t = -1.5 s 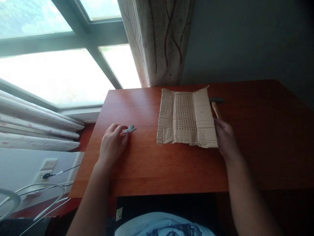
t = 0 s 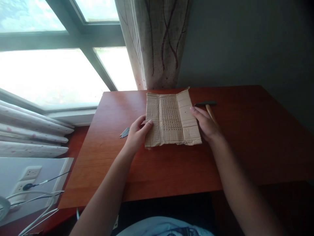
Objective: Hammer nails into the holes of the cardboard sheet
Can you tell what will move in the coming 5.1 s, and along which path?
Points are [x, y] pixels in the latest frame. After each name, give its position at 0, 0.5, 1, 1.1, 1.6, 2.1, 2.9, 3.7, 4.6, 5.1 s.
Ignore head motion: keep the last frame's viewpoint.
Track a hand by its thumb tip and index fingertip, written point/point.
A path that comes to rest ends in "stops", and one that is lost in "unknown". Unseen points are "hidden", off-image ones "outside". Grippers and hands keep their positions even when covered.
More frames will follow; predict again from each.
wooden-handled hammer: [212, 117] [212, 117] [212, 117] [212, 117] [212, 117] [212, 117] [212, 117] [210, 110] [253, 96] [261, 98]
left hand: [155, 122]/[155, 120] [150, 116]/[153, 115] [152, 117]/[153, 114] [152, 118]/[153, 115] [166, 140]/[171, 128] [171, 146]/[178, 138] [173, 144]/[180, 136] [123, 126]/[119, 115] [121, 127]/[119, 122] [130, 134]/[130, 134]
right hand: [191, 108]/[186, 113] [190, 110]/[186, 112] [189, 114]/[186, 114] [189, 115]/[186, 114] [191, 114]/[187, 113] [191, 115]/[188, 115] [199, 112]/[192, 115] [205, 111]/[208, 113] [226, 101]/[226, 118] [232, 102]/[232, 120]

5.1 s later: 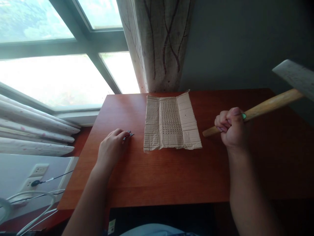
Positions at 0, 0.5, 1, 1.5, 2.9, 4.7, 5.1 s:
wooden-handled hammer: [265, 107] [269, 107] [269, 107] [270, 107] [272, 106] hidden [231, 129]
steel nail: hidden hidden hidden [131, 142] [179, 128] [183, 132] [183, 133]
left hand: [129, 137]/[130, 137] [129, 136]/[129, 136] [130, 137]/[130, 137] [131, 145]/[130, 145] [179, 131]/[180, 132] [180, 133]/[181, 135] [179, 134]/[182, 135]

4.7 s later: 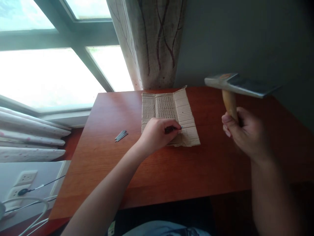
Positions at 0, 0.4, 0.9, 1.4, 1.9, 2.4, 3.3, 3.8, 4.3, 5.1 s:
wooden-handled hammer: hidden [230, 124] [222, 126] [217, 130] [216, 132] [221, 131] [210, 135] [270, 107] [252, 104] [253, 109]
left hand: [177, 131]/[179, 132] [177, 131]/[180, 132] [177, 131]/[179, 132] [177, 131]/[179, 133] [174, 131]/[177, 130] [171, 135]/[173, 132] [171, 135]/[173, 132] [171, 135]/[172, 132] [172, 136]/[172, 132] [122, 139]/[122, 139]

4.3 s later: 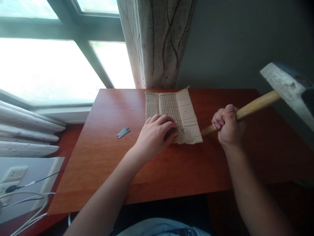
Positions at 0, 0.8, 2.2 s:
left hand: [176, 134]/[176, 130] [125, 136]/[124, 136] [135, 135]/[133, 134]

